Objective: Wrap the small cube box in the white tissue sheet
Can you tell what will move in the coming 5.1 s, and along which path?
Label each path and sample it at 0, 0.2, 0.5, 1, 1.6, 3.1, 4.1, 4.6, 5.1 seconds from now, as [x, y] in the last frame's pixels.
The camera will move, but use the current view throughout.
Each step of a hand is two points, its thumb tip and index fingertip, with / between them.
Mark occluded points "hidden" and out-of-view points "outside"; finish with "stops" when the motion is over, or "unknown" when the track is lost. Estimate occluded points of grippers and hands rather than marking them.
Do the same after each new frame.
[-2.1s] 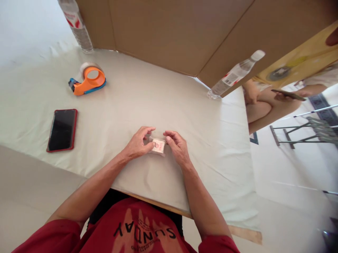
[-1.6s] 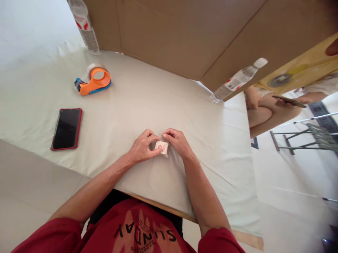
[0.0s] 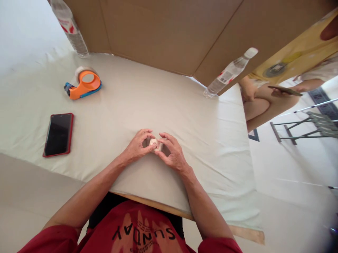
small cube box: [155, 145] [155, 144] [155, 143] [156, 146] [156, 145] [150, 157] [149, 150] [155, 148] [156, 149]
white tissue sheet: [155, 145] [155, 144] [155, 144] [156, 146] [154, 144] [152, 143] [153, 138] [156, 132] [153, 137]
left hand: [155, 145]/[155, 139] [156, 145]/[155, 139] [155, 145]/[155, 139] [153, 145]/[152, 130] [152, 150]/[157, 131] [151, 137]/[153, 135] [142, 139]/[141, 137] [133, 125]/[131, 119] [145, 151]/[155, 137]
right hand: [156, 150]/[155, 142] [156, 149]/[155, 143] [156, 149]/[154, 142] [166, 143]/[166, 137] [159, 133]/[156, 137] [165, 119]/[164, 120] [165, 130]/[158, 136] [179, 127]/[181, 123] [158, 156]/[156, 142]

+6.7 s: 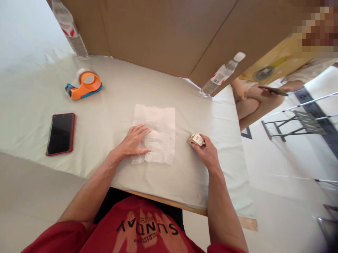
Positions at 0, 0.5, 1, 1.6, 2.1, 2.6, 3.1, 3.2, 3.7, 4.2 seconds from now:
small cube box: [196, 140] [162, 138] [156, 139] stops
white tissue sheet: [154, 134] [153, 136] [153, 136] [153, 136] [153, 136] [153, 136] [152, 142] [152, 142] [152, 139] [154, 140]
left hand: [148, 150]/[151, 131] [148, 153]/[152, 130] [147, 153]/[152, 129] [147, 154]/[152, 130] [147, 153]/[153, 130] [147, 149]/[152, 128] [142, 164]/[148, 152] [144, 162]/[148, 153] [146, 151]/[148, 151] [149, 148]/[149, 148]
right hand: [192, 144]/[199, 135] [160, 144]/[161, 132] [156, 144]/[156, 132] [155, 144]/[155, 132] [156, 145]/[154, 132] [158, 145]/[158, 129] [161, 165]/[157, 155] [162, 160]/[157, 157] [164, 148]/[168, 129] [160, 144]/[154, 131]

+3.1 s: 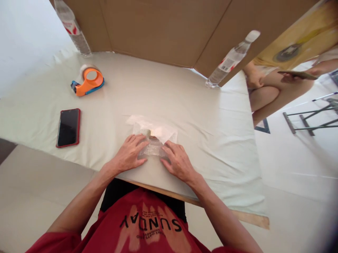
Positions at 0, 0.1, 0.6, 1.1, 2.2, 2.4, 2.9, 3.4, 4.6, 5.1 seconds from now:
small cube box: [154, 134] [154, 134] [154, 134] [156, 131] [159, 129] [158, 133] [157, 140] [156, 140] hidden [151, 142]
white tissue sheet: [153, 135] [153, 135] [153, 132] [155, 133] [158, 130] [158, 133] [161, 142] [161, 141] [155, 128] [155, 128]
left hand: [144, 157]/[150, 145] [145, 154]/[150, 146] [148, 143]/[150, 143] [150, 140]/[151, 141] [154, 127]/[154, 128] [155, 130]/[153, 132] [153, 136]/[152, 138] [153, 136]/[153, 138] [137, 137]/[133, 129] [140, 137]/[133, 141]
right hand: [163, 157]/[159, 148] [164, 153]/[159, 150] [165, 140]/[170, 121] [161, 136]/[156, 124] [164, 128]/[166, 130] [163, 131]/[165, 133] [163, 138]/[166, 141] [168, 135]/[168, 135] [154, 142]/[151, 140] [154, 141]/[152, 141]

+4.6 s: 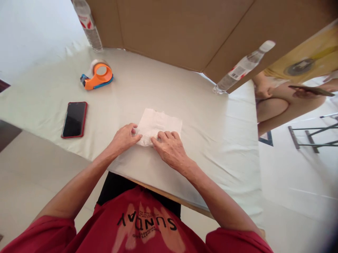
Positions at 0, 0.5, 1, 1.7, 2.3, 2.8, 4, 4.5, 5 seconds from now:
small cube box: hidden [154, 141] [156, 142] [159, 142] [160, 143] [161, 144] [161, 145] stops
white tissue sheet: [159, 128] [160, 128] [162, 128] [167, 127] [170, 133] [167, 131] [165, 133] [166, 133] [164, 131]
left hand: [140, 135]/[137, 128] [144, 136]/[136, 139] [150, 133]/[146, 134] [156, 135]/[154, 138] [158, 142]/[161, 141] [157, 145]/[161, 141] stops
right hand: [157, 142]/[154, 140] [157, 142]/[155, 141] [157, 141]/[155, 142] [157, 146]/[157, 138] [182, 147]/[184, 142] [170, 142]/[179, 132] [171, 142]/[181, 134] [171, 143]/[178, 132] [166, 141]/[172, 131]

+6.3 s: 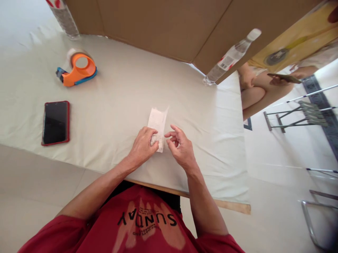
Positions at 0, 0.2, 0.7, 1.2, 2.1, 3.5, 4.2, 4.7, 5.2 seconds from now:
white tissue sheet: [157, 129] [156, 129] [157, 129] [157, 128] [160, 142] [159, 140] [156, 137] stops
left hand: [154, 141]/[157, 134] [155, 141]/[159, 131] [155, 141]/[160, 137] [156, 141]/[162, 136] [157, 140]/[154, 135] [153, 141]/[154, 136] [158, 139]/[153, 121] stops
right hand: [168, 141]/[168, 125] [166, 137]/[163, 124] [165, 126]/[166, 118] [159, 119]/[157, 118] [163, 142]/[158, 141] [162, 142]/[156, 137] [168, 131]/[166, 127] [158, 139]/[154, 131] [159, 139]/[163, 123]

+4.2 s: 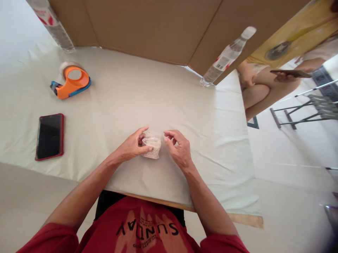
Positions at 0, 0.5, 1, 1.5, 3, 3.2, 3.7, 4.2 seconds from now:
right hand: [163, 138]/[161, 134] [152, 148]/[148, 139] [154, 148]/[158, 129] [152, 149]/[154, 132] [153, 145]/[152, 141] [153, 146]/[152, 139] [157, 139]/[153, 137] [152, 136]/[152, 138]

